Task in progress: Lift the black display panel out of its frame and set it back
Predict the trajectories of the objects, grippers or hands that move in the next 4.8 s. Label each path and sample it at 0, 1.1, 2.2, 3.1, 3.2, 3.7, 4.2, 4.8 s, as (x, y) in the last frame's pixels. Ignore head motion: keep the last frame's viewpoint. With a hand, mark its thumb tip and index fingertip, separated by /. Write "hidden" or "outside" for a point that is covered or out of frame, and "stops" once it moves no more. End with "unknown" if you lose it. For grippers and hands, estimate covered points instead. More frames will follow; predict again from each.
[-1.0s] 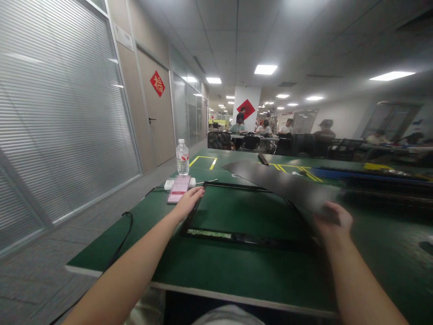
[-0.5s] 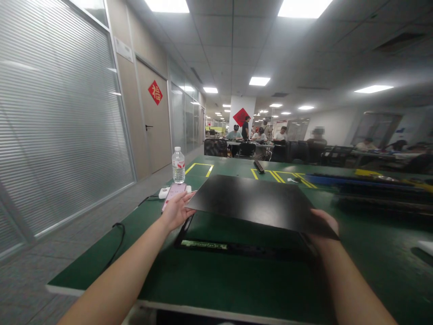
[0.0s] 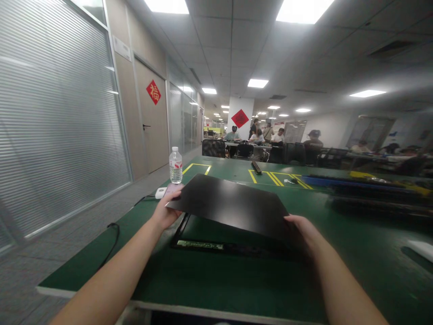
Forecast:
left hand: (183, 194)/(186, 186) (191, 202)/(195, 190) (194, 205)/(197, 194) (197, 209)/(200, 197) (197, 208)/(199, 197) (197, 208)/(200, 197) (197, 208)/(200, 197) (198, 204)/(200, 195)
right hand: (283, 219)/(278, 216) (293, 216)/(294, 216) (292, 218)/(292, 218) (291, 221)/(289, 222) stops

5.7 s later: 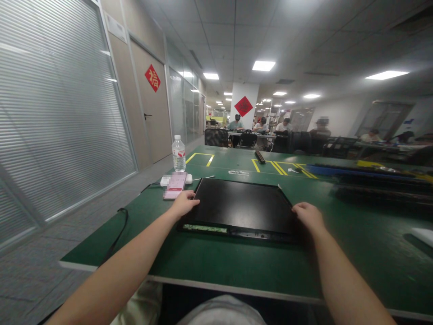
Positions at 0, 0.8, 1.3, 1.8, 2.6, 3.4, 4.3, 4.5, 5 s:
left hand: (202, 202)/(199, 201) (202, 203)/(198, 201) (202, 204)/(198, 202) (202, 204)/(197, 202) (190, 200)/(197, 200) (191, 200)/(198, 200) (191, 202)/(199, 200) (191, 202)/(198, 200) (197, 203)/(202, 198)

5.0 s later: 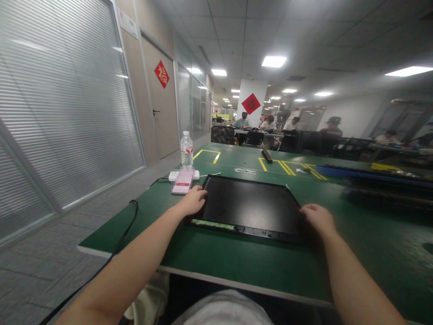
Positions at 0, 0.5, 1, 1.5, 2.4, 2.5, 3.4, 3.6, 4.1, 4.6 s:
left hand: (204, 199)/(208, 194) (210, 217)/(217, 202) (206, 219)/(218, 203) (207, 219)/(220, 201) (205, 202)/(209, 195) (203, 200)/(207, 194) unknown

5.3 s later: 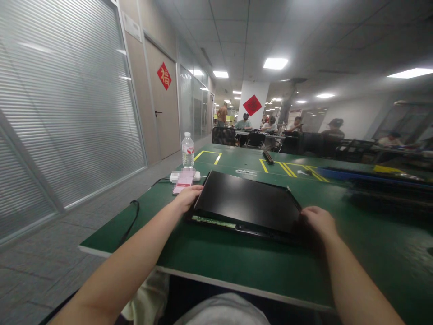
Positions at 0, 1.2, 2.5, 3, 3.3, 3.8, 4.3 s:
black display panel: (248, 200) (248, 200) (263, 190) (282, 191) (298, 196) (336, 207) (342, 208)
left hand: (207, 194)/(208, 188) (213, 195)/(209, 189) (207, 187)/(207, 180) (211, 192)/(211, 190) (211, 201)/(212, 196) (212, 204)/(212, 198) (212, 205)/(213, 200)

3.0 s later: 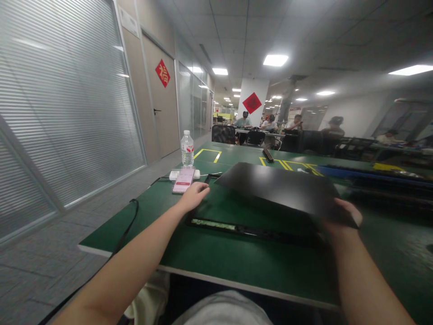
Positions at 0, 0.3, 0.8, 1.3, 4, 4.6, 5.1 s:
black display panel: (282, 190) (299, 194) (336, 205) (342, 206) hidden (261, 188) (245, 189)
left hand: (211, 190)/(211, 188) (211, 200)/(212, 194) (212, 203)/(212, 197) (212, 204)/(213, 198) (206, 177)/(214, 184) (201, 179)/(206, 177) (196, 178)/(199, 171)

